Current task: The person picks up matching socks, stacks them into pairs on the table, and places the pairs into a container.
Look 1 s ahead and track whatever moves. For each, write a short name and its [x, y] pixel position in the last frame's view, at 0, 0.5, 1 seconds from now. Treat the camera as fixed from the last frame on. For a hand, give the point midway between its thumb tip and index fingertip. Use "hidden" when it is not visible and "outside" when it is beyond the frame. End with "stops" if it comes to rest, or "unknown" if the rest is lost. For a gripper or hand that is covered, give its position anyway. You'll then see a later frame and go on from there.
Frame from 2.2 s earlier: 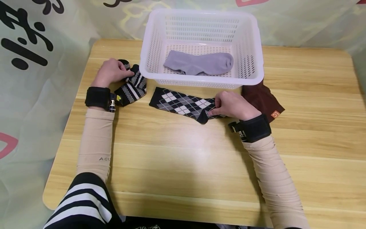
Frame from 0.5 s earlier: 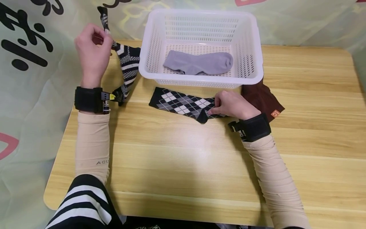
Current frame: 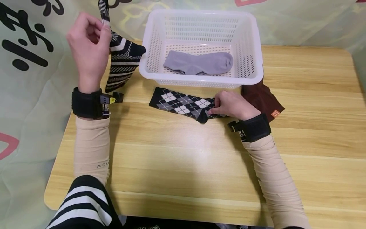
black and white striped sock: [123, 53] [138, 54] hidden
left hand: [104, 24] [128, 33] unknown
right hand: [217, 112] [212, 105] unknown

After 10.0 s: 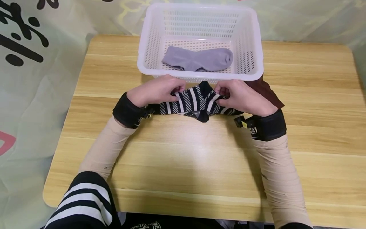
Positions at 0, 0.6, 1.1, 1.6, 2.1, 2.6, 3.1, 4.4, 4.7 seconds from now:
black and white striped sock: [198, 100] [198, 99] [197, 108] [195, 113] [196, 114] [197, 114] [197, 114] [198, 108] [198, 106]
left hand: [181, 97] [177, 95] [182, 105] [182, 116] [186, 102] [179, 99] [177, 101] [177, 94] [178, 93]
right hand: [222, 99] [223, 102] [216, 109] [212, 120] [215, 110] [224, 109] [228, 111] [232, 100] [233, 96]

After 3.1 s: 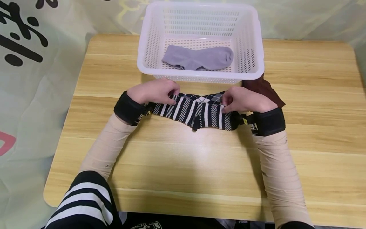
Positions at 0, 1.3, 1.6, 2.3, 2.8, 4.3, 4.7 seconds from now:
black and white striped sock: [197, 114] [198, 108] [198, 106] stops
left hand: [177, 100] [177, 93] [178, 92] [177, 92] [176, 92] [172, 91] [171, 92]
right hand: [229, 110] [233, 99] [234, 95] [236, 103] [234, 99] [235, 94] [236, 94]

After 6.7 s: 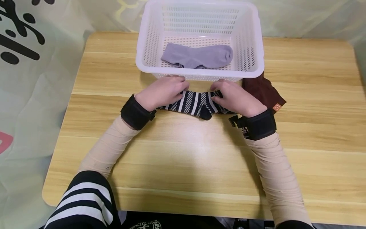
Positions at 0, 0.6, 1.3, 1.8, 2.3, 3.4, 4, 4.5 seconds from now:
left hand: [187, 93] [184, 105] [182, 103] [179, 103] [174, 101] [171, 103] [183, 98] [182, 98]
right hand: [216, 94] [213, 109] [218, 111] [225, 112] [231, 105] [220, 107] [215, 98] [219, 98]

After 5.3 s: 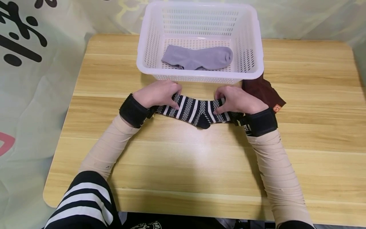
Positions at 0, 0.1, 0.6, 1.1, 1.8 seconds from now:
left hand: [180, 103] [181, 103] [173, 104] [170, 99] unknown
right hand: [220, 106] [220, 108] [224, 109] [229, 107] unknown

